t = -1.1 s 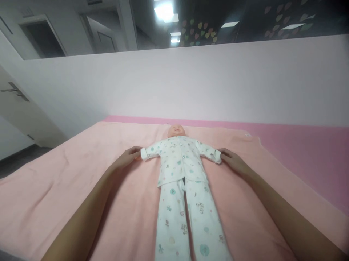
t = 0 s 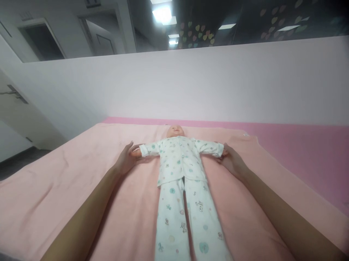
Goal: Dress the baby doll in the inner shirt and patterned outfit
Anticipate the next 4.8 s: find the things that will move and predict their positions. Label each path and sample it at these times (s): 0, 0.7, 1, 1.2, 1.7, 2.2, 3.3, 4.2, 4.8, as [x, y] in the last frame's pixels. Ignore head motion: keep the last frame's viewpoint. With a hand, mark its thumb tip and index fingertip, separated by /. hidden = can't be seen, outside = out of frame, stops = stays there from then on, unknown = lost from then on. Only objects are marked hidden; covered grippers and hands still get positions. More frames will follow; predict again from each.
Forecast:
left hand: [137, 145]/[146, 146] [146, 158]/[144, 150] [150, 158]/[147, 149] [151, 157]/[147, 150] [150, 157]/[147, 151] [148, 155]/[148, 149] [180, 157]/[178, 160] [181, 155]/[179, 158] [177, 144]/[176, 149]
right hand: [223, 144]/[218, 148] [212, 157]/[214, 151] [213, 155]/[215, 151] [211, 158]/[213, 149] [212, 157]/[214, 150] [212, 156]/[214, 150] [182, 160]/[183, 162] [181, 160]/[185, 159] [180, 145]/[181, 147]

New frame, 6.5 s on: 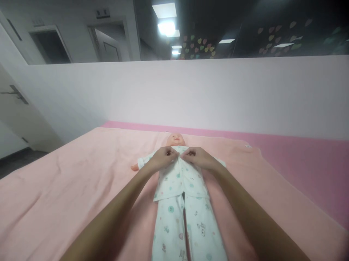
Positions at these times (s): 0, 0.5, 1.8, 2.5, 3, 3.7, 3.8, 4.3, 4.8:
left hand: [181, 155]/[177, 158] [180, 156]/[177, 158] [177, 146]/[173, 151] [176, 144]/[175, 148] [178, 144]/[176, 146] [179, 143]/[177, 146] [178, 147]/[175, 146] [178, 198]/[174, 195] [129, 174]/[126, 184]
right hand: [181, 158]/[183, 160] [180, 159]/[185, 157] [180, 147]/[181, 149] [180, 146]/[181, 148] [180, 146]/[181, 149] [181, 143]/[183, 147] [181, 147]/[184, 148] [193, 195]/[192, 196] [234, 174]/[245, 184]

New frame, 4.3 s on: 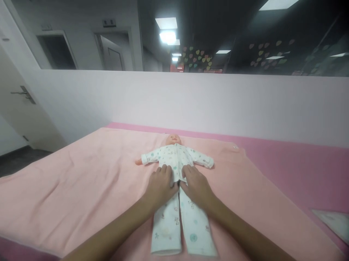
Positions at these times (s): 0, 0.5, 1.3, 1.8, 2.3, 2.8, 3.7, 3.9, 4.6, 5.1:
patterned baby pants: [181, 214] [181, 214] [181, 214] [181, 214] [179, 184] [179, 195] [182, 209] [181, 212] [181, 220] [184, 224]
left hand: [174, 182]/[172, 180] [136, 165]/[133, 173] [163, 147]/[164, 149] [163, 150]/[164, 150] [169, 148]/[169, 148] [173, 165]/[166, 162] [174, 207]/[166, 185] [176, 207]/[166, 194] [176, 247]/[166, 206] outside/[166, 222]
right hand: [186, 180]/[185, 180] [219, 166]/[227, 174] [193, 153]/[190, 148] [192, 156]/[188, 148] [187, 153]/[185, 149] [182, 162]/[190, 163] [194, 213]/[193, 185] [191, 214]/[195, 192] [198, 234]/[200, 206] outside/[195, 209]

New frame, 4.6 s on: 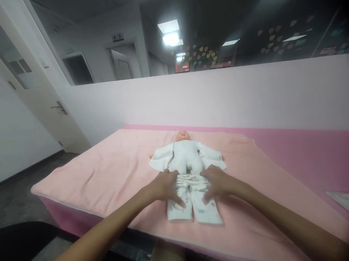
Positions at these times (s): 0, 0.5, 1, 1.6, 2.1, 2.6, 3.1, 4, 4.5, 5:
patterned baby pants: [191, 196] [194, 200] [195, 209] [197, 219] [198, 232] [197, 232] [199, 232] [201, 166] [202, 161] [203, 165]
left hand: [186, 209]/[177, 183] [185, 229]/[178, 194] [183, 225]/[178, 212] [176, 219]/[178, 223] [179, 234]/[179, 247] [187, 237]/[183, 248] [189, 235]/[181, 248] [186, 180]/[178, 160] [187, 123]/[178, 124] [188, 117]/[169, 119]
right hand: [204, 203]/[206, 184] [211, 224]/[202, 186] [205, 221]/[214, 210] [221, 220]/[217, 223] [227, 237]/[218, 235] [219, 228]/[212, 224] [222, 224]/[223, 229] [230, 191]/[240, 171] [223, 121]/[228, 119] unknown

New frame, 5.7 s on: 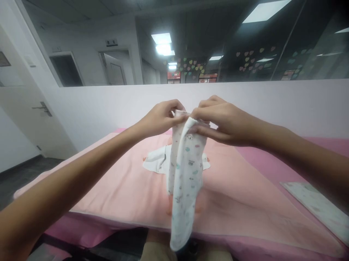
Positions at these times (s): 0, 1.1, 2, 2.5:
patterned baby pants: [185, 174] [191, 155] [149, 186] [138, 180]
left hand: [189, 117]/[184, 118] [196, 166]/[191, 152] [123, 177]/[127, 178] [142, 165]/[145, 161]
right hand: [191, 129]/[190, 129] [181, 111]/[198, 115] [169, 158]/[170, 164] [138, 154]/[134, 163]

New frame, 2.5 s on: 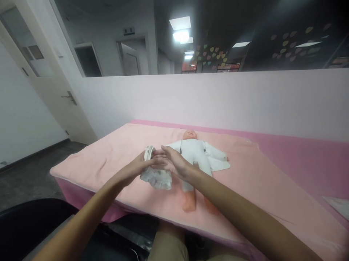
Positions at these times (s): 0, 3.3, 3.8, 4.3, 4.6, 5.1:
patterned baby pants: [156, 171] [113, 171] stops
left hand: [162, 157]/[164, 153] [135, 236]/[147, 239] [136, 234]/[147, 239] [137, 232]/[147, 237] [135, 232]/[145, 236] [136, 231]/[146, 241]
right hand: [158, 146]/[153, 155] outside/[142, 238] outside/[143, 234] outside/[142, 234] outside/[141, 234] [144, 250]/[141, 235]

